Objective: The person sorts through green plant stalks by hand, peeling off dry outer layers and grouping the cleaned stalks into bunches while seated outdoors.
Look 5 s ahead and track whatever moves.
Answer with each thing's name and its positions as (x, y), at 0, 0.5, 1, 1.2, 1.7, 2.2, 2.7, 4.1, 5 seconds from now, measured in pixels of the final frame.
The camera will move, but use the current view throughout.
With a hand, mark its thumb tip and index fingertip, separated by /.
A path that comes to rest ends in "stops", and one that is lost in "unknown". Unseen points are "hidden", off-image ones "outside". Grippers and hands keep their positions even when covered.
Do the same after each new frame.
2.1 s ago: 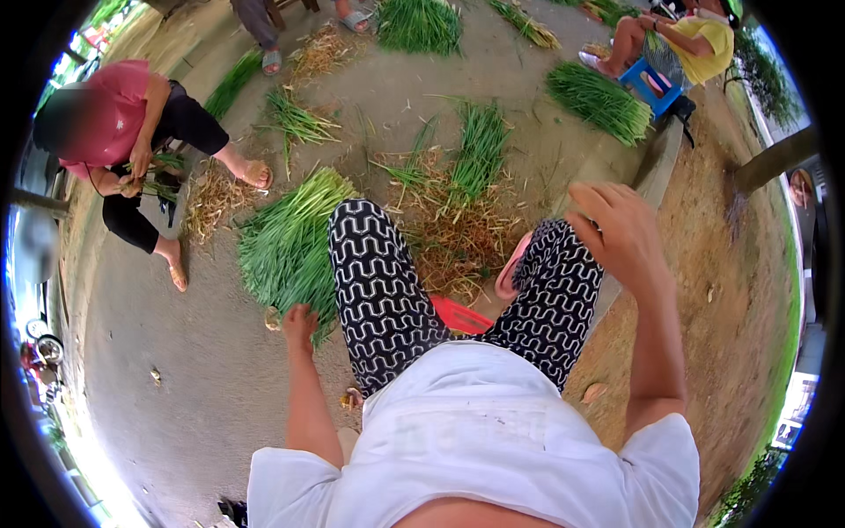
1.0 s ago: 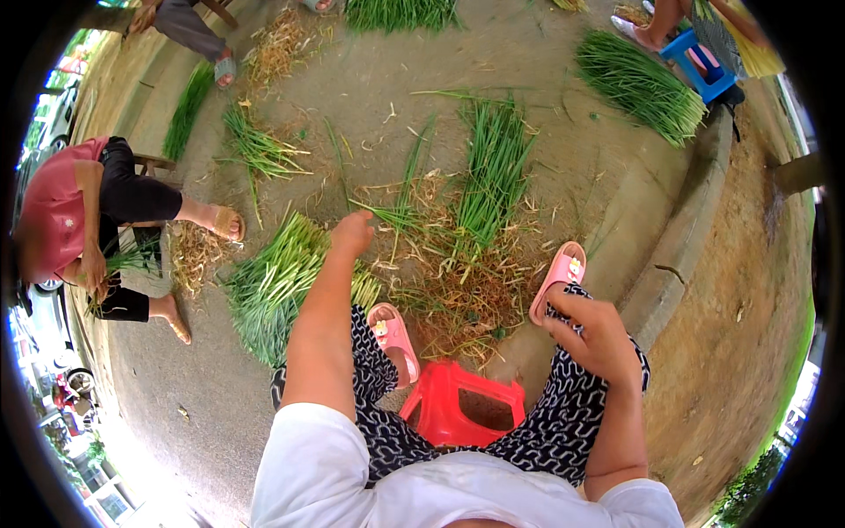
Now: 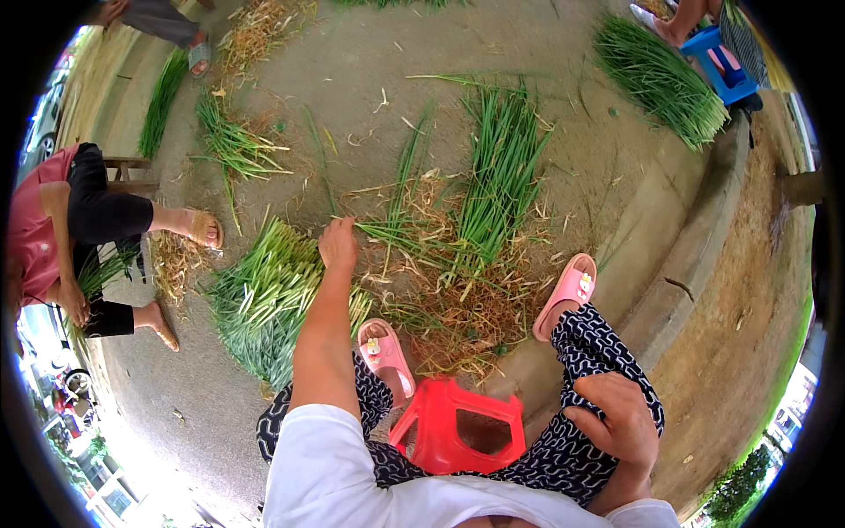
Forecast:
few thin green stalks: (385, 234) (392, 241) (329, 143) (345, 153) (386, 199) (401, 190) hidden hidden hidden
left hand: (348, 233)/(351, 223) (356, 237)/(356, 228) (305, 159)/(301, 156) (345, 199)/(343, 192) (388, 258)/(384, 263) (405, 241)/(412, 240) (478, 267)/(457, 245) (478, 256)/(466, 248) (481, 259)/(469, 250)
right hand: (571, 413)/(583, 395) (570, 410)/(580, 387) (569, 411)/(580, 384) (568, 414)/(579, 388) (571, 416)/(579, 392) (578, 417)/(584, 391) (582, 422)/(587, 396) (585, 419)/(588, 392) (575, 401)/(581, 377)

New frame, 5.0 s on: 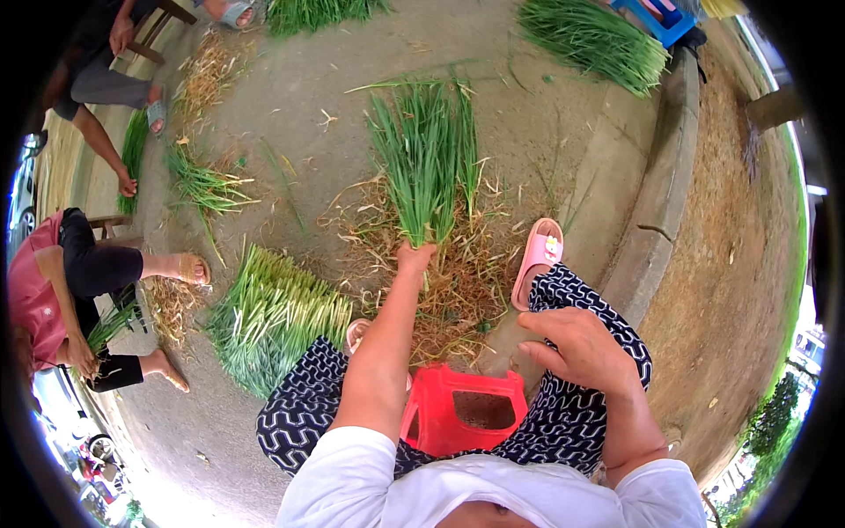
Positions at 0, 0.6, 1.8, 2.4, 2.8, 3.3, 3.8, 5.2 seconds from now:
bunch of long green stalks: (420, 172) (432, 168) (448, 171) (512, 44) (487, 151) (399, 316) (377, 344) (177, 333)
left hand: (432, 247)/(421, 242) (451, 246)/(435, 234) (455, 262)/(455, 249) (455, 270)/(466, 246) (441, 238)/(442, 235) (448, 298)/(471, 294) (400, 299)/(413, 303) (215, 324)/(240, 335)
right hand: (526, 352)/(527, 329) (435, 228)/(445, 228) (455, 230)/(455, 230) (510, 92)/(510, 94) (485, 210)/(478, 196) (461, 319)/(461, 303) (451, 397)/(447, 363) (475, 378)/(482, 315)

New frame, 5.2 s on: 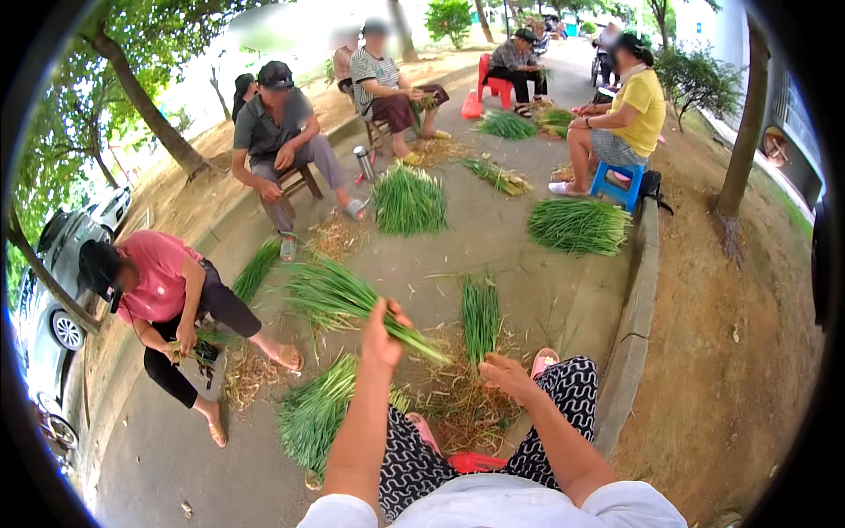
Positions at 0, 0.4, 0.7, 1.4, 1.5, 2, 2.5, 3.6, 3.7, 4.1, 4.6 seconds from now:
bunch of long green stalks: (357, 304) (469, 346) (467, 340) (454, 354) (458, 352) (466, 341) (434, 355) (432, 348) (470, 358) (482, 377) (445, 370)
left hand: (381, 301)/(390, 307) (479, 356)/(486, 357) (482, 371)/(490, 370) (455, 378)/(465, 387) (460, 377)/(466, 383) (480, 362)/(489, 358) (451, 352)/(457, 351) (473, 376)/(478, 373) (494, 394)/(497, 392) (493, 419)/(500, 416) (475, 391)/(478, 383)
right hand: (480, 368)/(486, 355) (484, 401)/(470, 411) (478, 404)/(466, 413) (469, 406)/(463, 393) (467, 411)/(460, 401) (477, 394)/(472, 403) (483, 405)/(483, 421) (494, 371)/(498, 364) (489, 383)/(487, 388) (483, 414)/(491, 421) (486, 402)/(483, 409)

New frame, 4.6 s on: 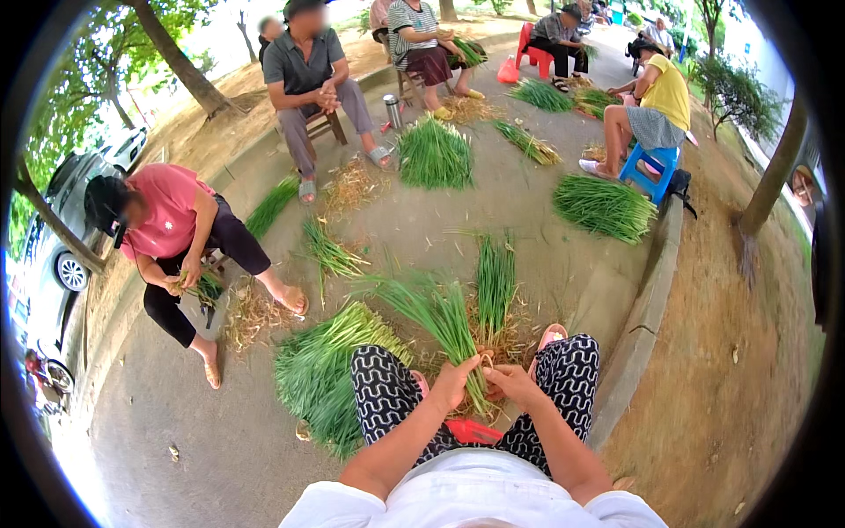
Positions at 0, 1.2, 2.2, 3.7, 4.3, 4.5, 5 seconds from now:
bunch of long green stalks: (449, 330) (460, 320) (464, 322) (506, 320) (493, 304) (482, 309) (494, 320)
left hand: (477, 356)/(481, 348) (484, 352)/(486, 341) (480, 355)/(486, 347) (494, 380)/(498, 387) (480, 348)/(490, 351) (478, 347)/(483, 348) (477, 363)/(476, 360)
right hand: (486, 370)/(481, 377) (479, 380)/(473, 384) (493, 348)/(492, 334) (484, 361)/(485, 350) (494, 347)/(486, 347) (498, 354)/(492, 362) (487, 350)/(501, 333)

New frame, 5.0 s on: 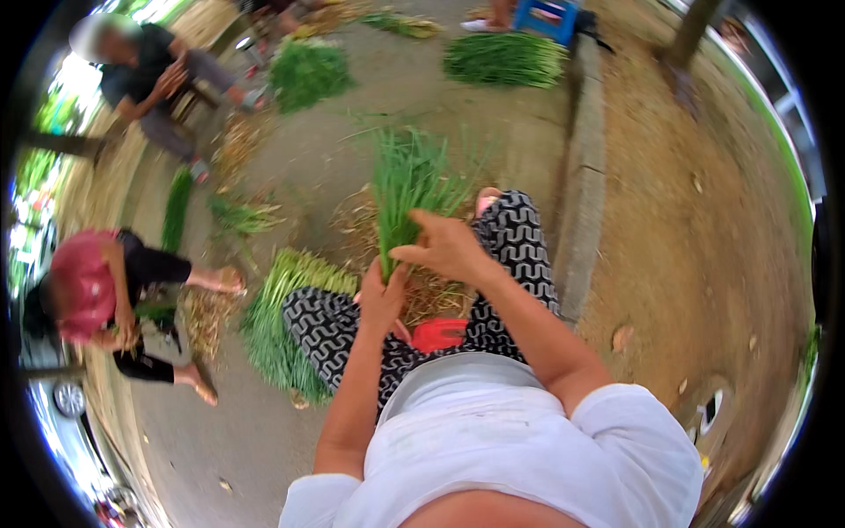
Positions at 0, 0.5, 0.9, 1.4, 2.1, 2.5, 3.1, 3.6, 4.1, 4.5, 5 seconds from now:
bunch of long green stalks: (400, 211) (421, 215) (395, 223) (374, 219) (381, 228) (381, 225) (384, 219) (352, 231) (372, 238) (373, 235) (379, 226)
left hand: (401, 264)/(400, 261) (401, 266)/(407, 266) (389, 262)/(398, 267) (376, 265)/(387, 268) (375, 270)/(383, 270) (369, 267)/(379, 269) (369, 259)/(377, 262) (366, 259)/(374, 262) (373, 273)/(381, 275) (372, 272)/(382, 277) (380, 266)/(386, 267)
right hand: (401, 249)/(413, 222) (404, 245)/(418, 250) (448, 198)/(448, 209) (543, 251)/(540, 250) unknown

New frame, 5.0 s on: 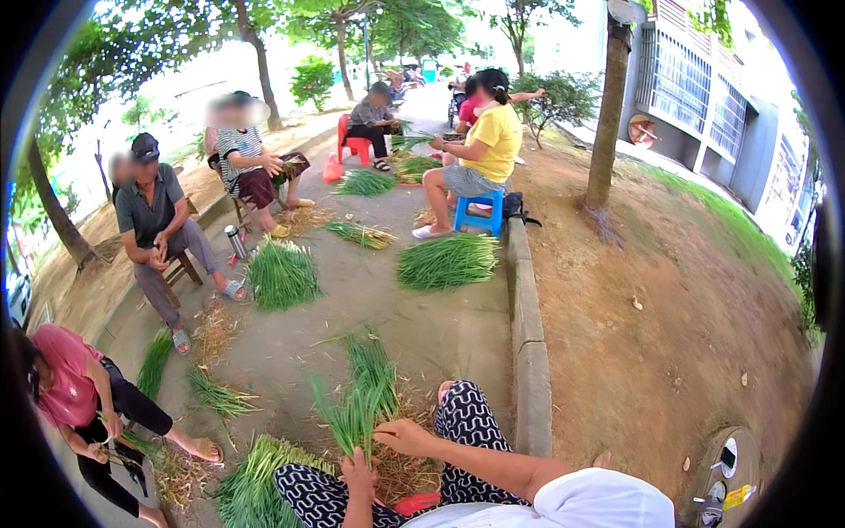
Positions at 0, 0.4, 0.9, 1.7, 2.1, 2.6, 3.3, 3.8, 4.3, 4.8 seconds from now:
bunch of long green stalks: (353, 420) (365, 416) (366, 416) (386, 396) (372, 409) (358, 414) (362, 408) (357, 416) (354, 417) (365, 411)
left hand: (356, 451)/(361, 452) (370, 450)/(374, 449) (368, 460)/(362, 441) (397, 435)/(393, 428) (378, 447)/(376, 444) (369, 442)/(376, 440) (377, 445)/(372, 442) (370, 445)/(369, 442) (364, 444)/(369, 444) (378, 449)/(375, 447)
right hand: (373, 443)/(375, 440) (380, 455)/(388, 458) (382, 420)/(385, 421) (385, 446)/(390, 444) (387, 448)/(388, 449) (414, 385)/(412, 395) (387, 437)/(388, 429) (384, 434)/(389, 435) (412, 391)/(414, 392) (390, 446)/(388, 433)

